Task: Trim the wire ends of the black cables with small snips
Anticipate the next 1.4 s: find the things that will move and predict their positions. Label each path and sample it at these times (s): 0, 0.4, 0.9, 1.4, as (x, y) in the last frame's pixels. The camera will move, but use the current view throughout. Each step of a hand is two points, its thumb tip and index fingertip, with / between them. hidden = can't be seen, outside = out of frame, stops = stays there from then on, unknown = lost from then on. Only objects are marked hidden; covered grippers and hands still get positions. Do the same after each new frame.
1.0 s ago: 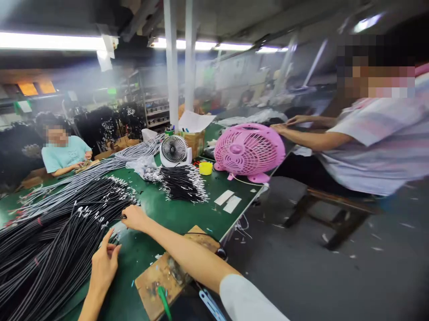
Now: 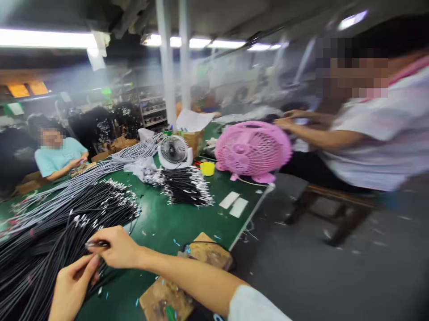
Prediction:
small black snips: (100, 243) (116, 234) (117, 248) (119, 249)
black cable with stripped end: (86, 257) (86, 273) (88, 269) (89, 266)
left hand: (106, 257)/(104, 262) (96, 254)/(100, 256) stops
right hand: (90, 248)/(87, 248) (103, 238)/(100, 235) (99, 248)/(96, 255) (103, 247)/(100, 250)

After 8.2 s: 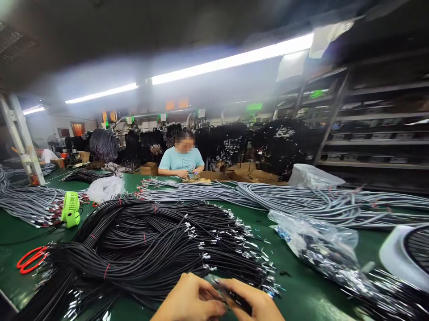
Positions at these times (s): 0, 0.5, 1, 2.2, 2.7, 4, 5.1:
small black snips: hidden hidden (242, 296) (248, 295) (248, 295) (246, 289) (252, 305)
black cable with stripped end: (206, 291) (210, 288) (212, 289) (207, 287) (212, 292) (198, 272) (202, 277)
left hand: (224, 311)/(231, 313) (238, 301)/(232, 315) (238, 298)/(232, 310) (219, 286)/(220, 295) (226, 292)/(230, 305) (202, 270)/(201, 280) (208, 273)/(208, 302)

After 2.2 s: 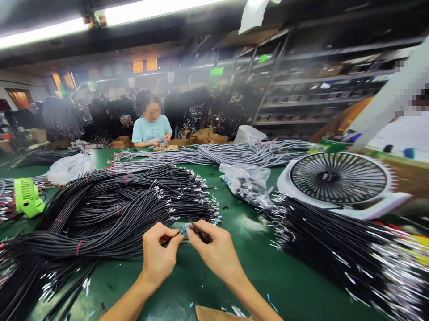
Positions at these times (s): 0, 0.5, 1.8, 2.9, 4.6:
small black snips: (200, 233) (200, 233) (199, 229) (202, 240) (220, 217)
black cable with stripped end: (172, 236) (175, 239) (163, 228) (167, 231) (176, 235)
left hand: (181, 233)/(181, 238) (185, 235)/(188, 243) (166, 226)/(166, 233) (172, 226)/(172, 248) (184, 232)/(174, 245)
right hand: (188, 227)/(191, 241) (190, 230)/(192, 241) (188, 226)/(178, 221) (185, 228)/(175, 230) (201, 209)/(208, 225)

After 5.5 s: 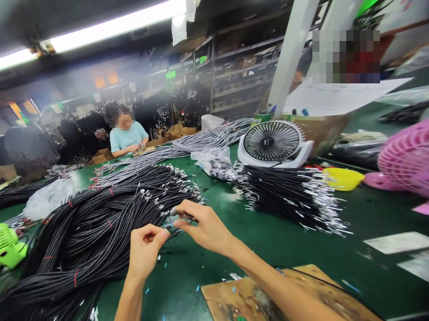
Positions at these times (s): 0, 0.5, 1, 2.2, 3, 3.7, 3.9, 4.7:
small black snips: (188, 217) (189, 208) (234, 178) (192, 221) (188, 232) (190, 234) (191, 225) (191, 223)
left hand: (166, 229)/(166, 244) (170, 230)/(167, 239) (166, 227)/(169, 241) (171, 228)/(171, 249) (165, 224)/(168, 234) (166, 225)/(167, 230) (167, 226)/(169, 232) (180, 228)/(175, 240)
right hand: (179, 213)/(180, 217) (172, 216)/(188, 225) (189, 194)/(197, 208) (178, 217)/(176, 224) (177, 224)/(173, 227) (178, 225)/(175, 235) (178, 220)/(175, 228) (180, 225)/(183, 234)

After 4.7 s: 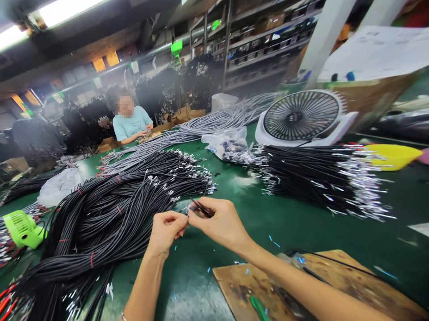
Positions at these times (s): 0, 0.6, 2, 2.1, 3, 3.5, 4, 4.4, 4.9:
small black snips: (203, 209) (197, 201) (200, 214) (200, 214) (202, 214) (202, 215) (203, 212) (204, 213) (202, 206)
black cable with stripped end: (181, 218) (174, 214) (167, 212) (167, 213) (168, 213) (169, 212) (168, 213) (170, 212) (174, 214)
left hand: (191, 214)/(186, 226) (174, 214)/(174, 223) (164, 211)/(172, 222) (164, 210)/(172, 223) (168, 212)/(172, 217) (168, 210)/(174, 221) (170, 211)/(172, 212) (167, 211)/(178, 222) (176, 211)/(179, 214)
right hand: (190, 211)/(194, 220) (180, 201)/(191, 224) (180, 208)/(172, 215) (181, 208)/(173, 215) (182, 208)/(174, 213) (182, 209)/(173, 214) (184, 207)/(176, 210) (184, 206)/(176, 210) (182, 203)/(190, 213)

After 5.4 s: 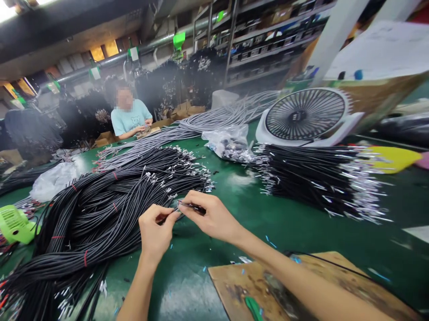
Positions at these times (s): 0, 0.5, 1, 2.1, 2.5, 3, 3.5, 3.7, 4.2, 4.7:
small black snips: (194, 208) (194, 206) (192, 226) (214, 203) (206, 203) (211, 201) (204, 214) (216, 198) (204, 201) (200, 210)
black cable with stripped end: (170, 213) (172, 211) (173, 218) (176, 215) (176, 213) (177, 212) (165, 203) (178, 217) (174, 211) (172, 215)
left hand: (177, 211)/(177, 214) (181, 211)/(178, 216) (180, 214)/(178, 223) (182, 216)/(179, 229) (179, 215)/(180, 227) (179, 212)/(179, 226) (170, 205)/(174, 217) (175, 215)/(178, 221) (177, 212)/(180, 210) (176, 213)/(181, 212)
right hand: (180, 205)/(181, 214) (178, 205)/(188, 215) (178, 207)/(191, 217) (193, 204)/(198, 216) (190, 207)/(190, 211) (186, 204)/(182, 195) (194, 208)/(180, 197) (200, 195)/(189, 190) (195, 201)/(183, 197) (185, 206)/(179, 205)

